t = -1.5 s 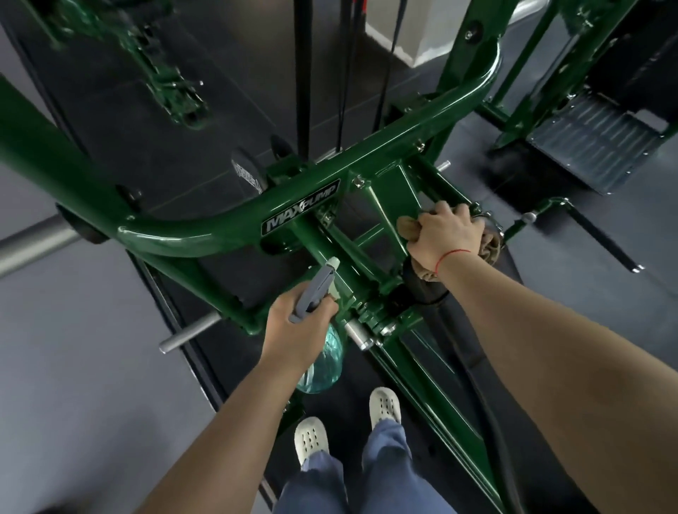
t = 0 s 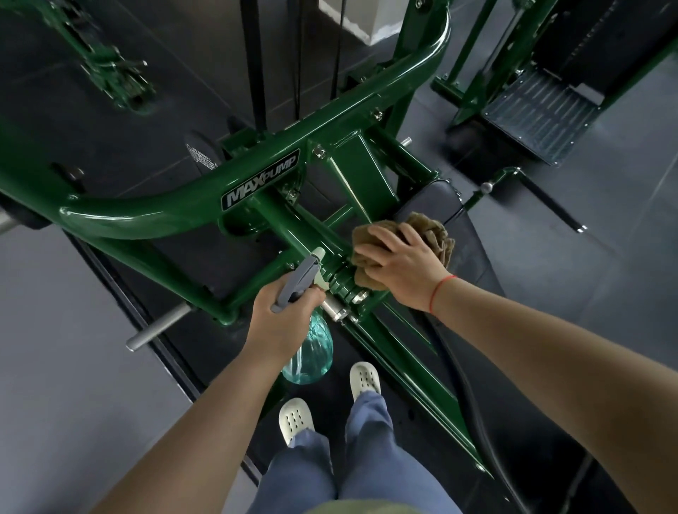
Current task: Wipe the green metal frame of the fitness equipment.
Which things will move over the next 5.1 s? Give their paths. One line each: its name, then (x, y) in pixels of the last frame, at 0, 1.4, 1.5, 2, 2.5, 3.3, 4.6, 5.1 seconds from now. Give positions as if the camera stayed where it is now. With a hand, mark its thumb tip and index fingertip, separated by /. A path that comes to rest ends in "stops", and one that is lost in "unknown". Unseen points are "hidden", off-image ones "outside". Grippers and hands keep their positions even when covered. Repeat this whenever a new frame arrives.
teal spray bottle with grey trigger head: (305, 323) (360, 286) (365, 278) (388, 255) (397, 247) (404, 263) (424, 262) (414, 266)
brown cleaning cloth: (405, 249) (419, 236) (427, 254) (442, 240) (444, 208) (409, 195) (473, 224) (504, 304)
left hand: (320, 291)/(311, 297) (384, 255)/(375, 261) (389, 251)/(381, 252) (397, 232)/(393, 229) (399, 218)/(397, 226) (395, 232)/(393, 235) (422, 237)/(416, 243) (418, 236)/(414, 245)
right hand: (391, 285)/(372, 277) (410, 258)/(391, 233) (417, 278)/(400, 255) (444, 250)/(430, 236) (436, 216)/(435, 198) (371, 219)/(377, 218) (470, 190)/(466, 190) (507, 277)/(514, 279)

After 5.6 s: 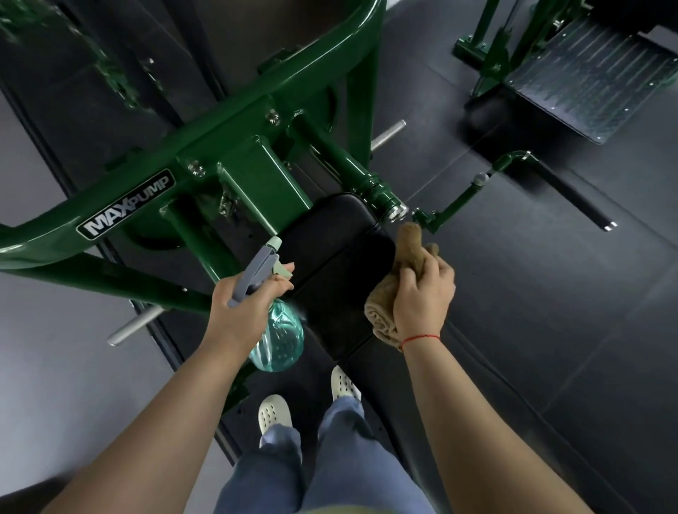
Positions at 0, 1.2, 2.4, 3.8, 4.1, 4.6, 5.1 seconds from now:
teal spray bottle with grey trigger head: (269, 314) outside outside (187, 285) (139, 258) (80, 214) (92, 224)
brown cleaning cloth: (399, 289) (233, 498) (161, 478) (285, 211) (273, 186) (231, 216) (242, 193)
left hand: (286, 281)/(293, 287) outside outside (211, 250)/(190, 254) (161, 223)/(145, 234) (97, 191)/(108, 201) (114, 205)/(123, 218)
right hand: (411, 264)/(420, 249) (231, 485)/(227, 448) (147, 459)/(154, 444) (289, 190)/(274, 174) (270, 149)/(280, 140) (232, 195)/(239, 172) (227, 204)/(243, 164)

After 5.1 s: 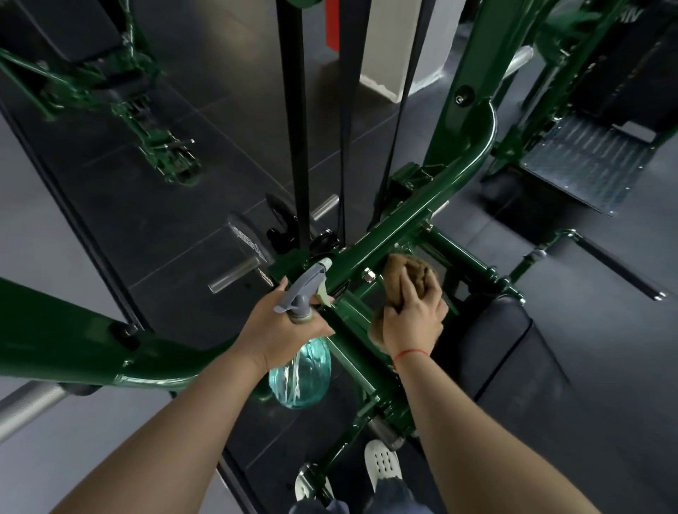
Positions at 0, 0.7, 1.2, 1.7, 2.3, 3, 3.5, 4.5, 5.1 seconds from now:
teal spray bottle with grey trigger head: (301, 344) (304, 347) (305, 346) (304, 344) (304, 345) (305, 345) (304, 346) (302, 352) (355, 428)
brown cleaning cloth: (404, 297) (433, 292) (410, 310) (407, 297) (421, 297) (399, 301) (411, 307) (429, 314) (431, 284)
left hand: (331, 326)/(320, 334) (324, 319)/(298, 334) (324, 320)/(295, 336) (322, 317)/(294, 333) (323, 316)/(296, 336) (325, 317)/(296, 334) (323, 315)/(318, 335) (318, 324)/(295, 335) (363, 393)/(351, 407)
right hand: (388, 307)/(402, 268) (436, 257)/(435, 270) (405, 303)/(442, 307) (413, 273)/(422, 278) (411, 284)/(450, 273) (385, 315)/(393, 285) (383, 327)/(365, 305) (416, 344)/(402, 346) (418, 281)/(427, 256)

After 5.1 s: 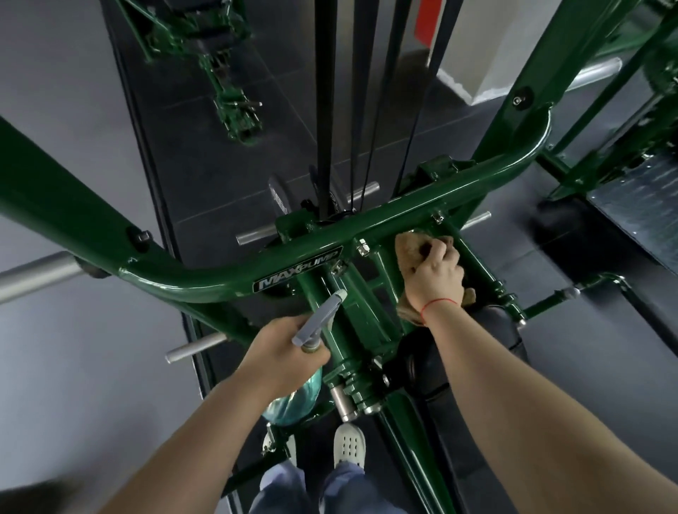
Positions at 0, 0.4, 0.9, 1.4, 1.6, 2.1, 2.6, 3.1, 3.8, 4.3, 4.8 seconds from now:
teal spray bottle with grey trigger head: (300, 371) (283, 406) (278, 420) (256, 387) (239, 367) (223, 311) (222, 316) (226, 314) (225, 309) stops
brown cleaning cloth: (426, 276) (430, 282) (380, 332) (357, 375) (350, 365) (332, 310) (326, 303) (352, 329) (349, 307) (351, 299) (366, 326)
left hand: (319, 346)/(301, 351) (303, 372)/(291, 373) (305, 385)/(294, 386) (279, 357)/(277, 357) (261, 341)/(263, 336) (247, 291)/(248, 291) (251, 291)/(250, 285) (251, 292)/(248, 286) (254, 280)/(252, 274) (255, 282)/(253, 278) (253, 283)/(253, 266)
right hand: (413, 269)/(431, 248) (424, 267)/(441, 254) (370, 310)/(372, 291) (343, 373)/(351, 345) (337, 365)/(344, 336) (313, 308)/(307, 286) (290, 322)/(287, 307) (317, 353)/(307, 347) (330, 277)/(338, 292) (344, 260)/(336, 275) (348, 290)/(344, 311)

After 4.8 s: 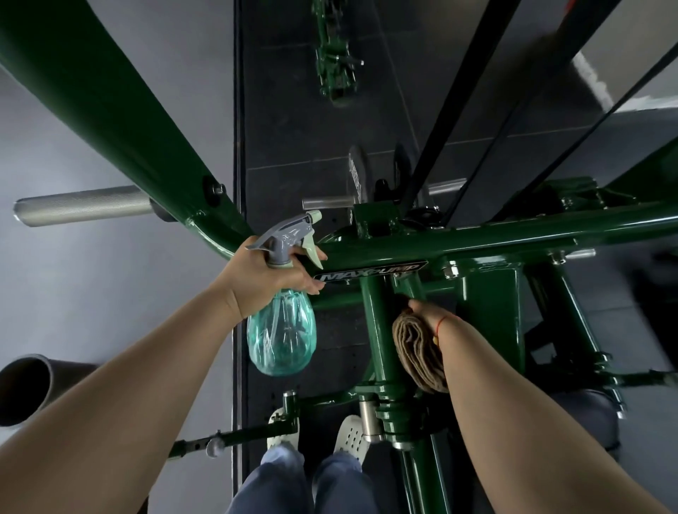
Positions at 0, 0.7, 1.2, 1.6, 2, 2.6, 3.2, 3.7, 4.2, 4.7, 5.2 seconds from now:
teal spray bottle with grey trigger head: (282, 301) (277, 305) (189, 337) (153, 334) (140, 337) (178, 342) (98, 327) (75, 343) (69, 338) (82, 334) (87, 347)
brown cleaning cloth: (420, 350) (391, 354) (369, 330) (299, 297) (274, 267) (363, 268) (225, 253) (269, 265) (247, 258) (218, 271) (253, 242)
left hand: (319, 283)/(321, 259) (313, 289)/(308, 288) (226, 314)/(243, 291) (174, 311)/(181, 291) (173, 310)/(173, 302) (204, 316)/(213, 305) (108, 300)/(112, 288) (99, 315)/(74, 314) (95, 308)/(74, 306) (105, 307)/(79, 306) (111, 319)/(102, 315)
right hand: (410, 302)/(399, 326) (403, 314)/(416, 317) (382, 291)/(380, 291) (316, 256)/(312, 264) (279, 229)/(288, 228) (372, 233)/(390, 234) (201, 282)/(187, 268) (240, 297)/(238, 288) (230, 290)/(212, 272) (206, 259)/(185, 237) (239, 202)/(247, 220)

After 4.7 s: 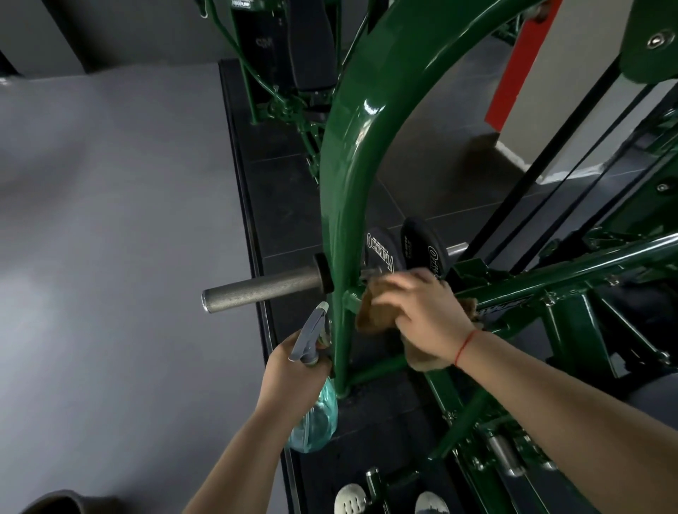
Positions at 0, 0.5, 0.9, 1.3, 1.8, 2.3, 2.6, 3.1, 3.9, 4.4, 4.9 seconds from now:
teal spray bottle with grey trigger head: (312, 388) (329, 396) (319, 397) (319, 405) (351, 393) (368, 373) (376, 367) (437, 351) (557, 349) (551, 338) (509, 314)
brown cleaning cloth: (408, 318) (403, 298) (405, 282) (401, 293) (465, 303) (458, 313) (452, 316) (502, 321) (630, 333) (604, 305) (625, 281)
left hand: (318, 364)/(315, 362) (336, 370)/(341, 364) (325, 370)/(333, 360) (327, 380)/(329, 374) (363, 368)/(372, 370) (378, 352)/(364, 347) (388, 345)/(374, 341) (446, 331)/(438, 327) (560, 329)/(576, 325) (553, 317)/(561, 308) (527, 290)/(512, 294)
right hand: (397, 310)/(371, 298) (391, 269)/(394, 282) (386, 263)/(398, 257) (374, 278)/(383, 292) (431, 286)/(417, 283) (437, 326)/(466, 293) (453, 324)/(457, 304) (500, 319)/(526, 309) (642, 316)/(648, 304) (597, 303)/(605, 280) (607, 284)/(609, 261)

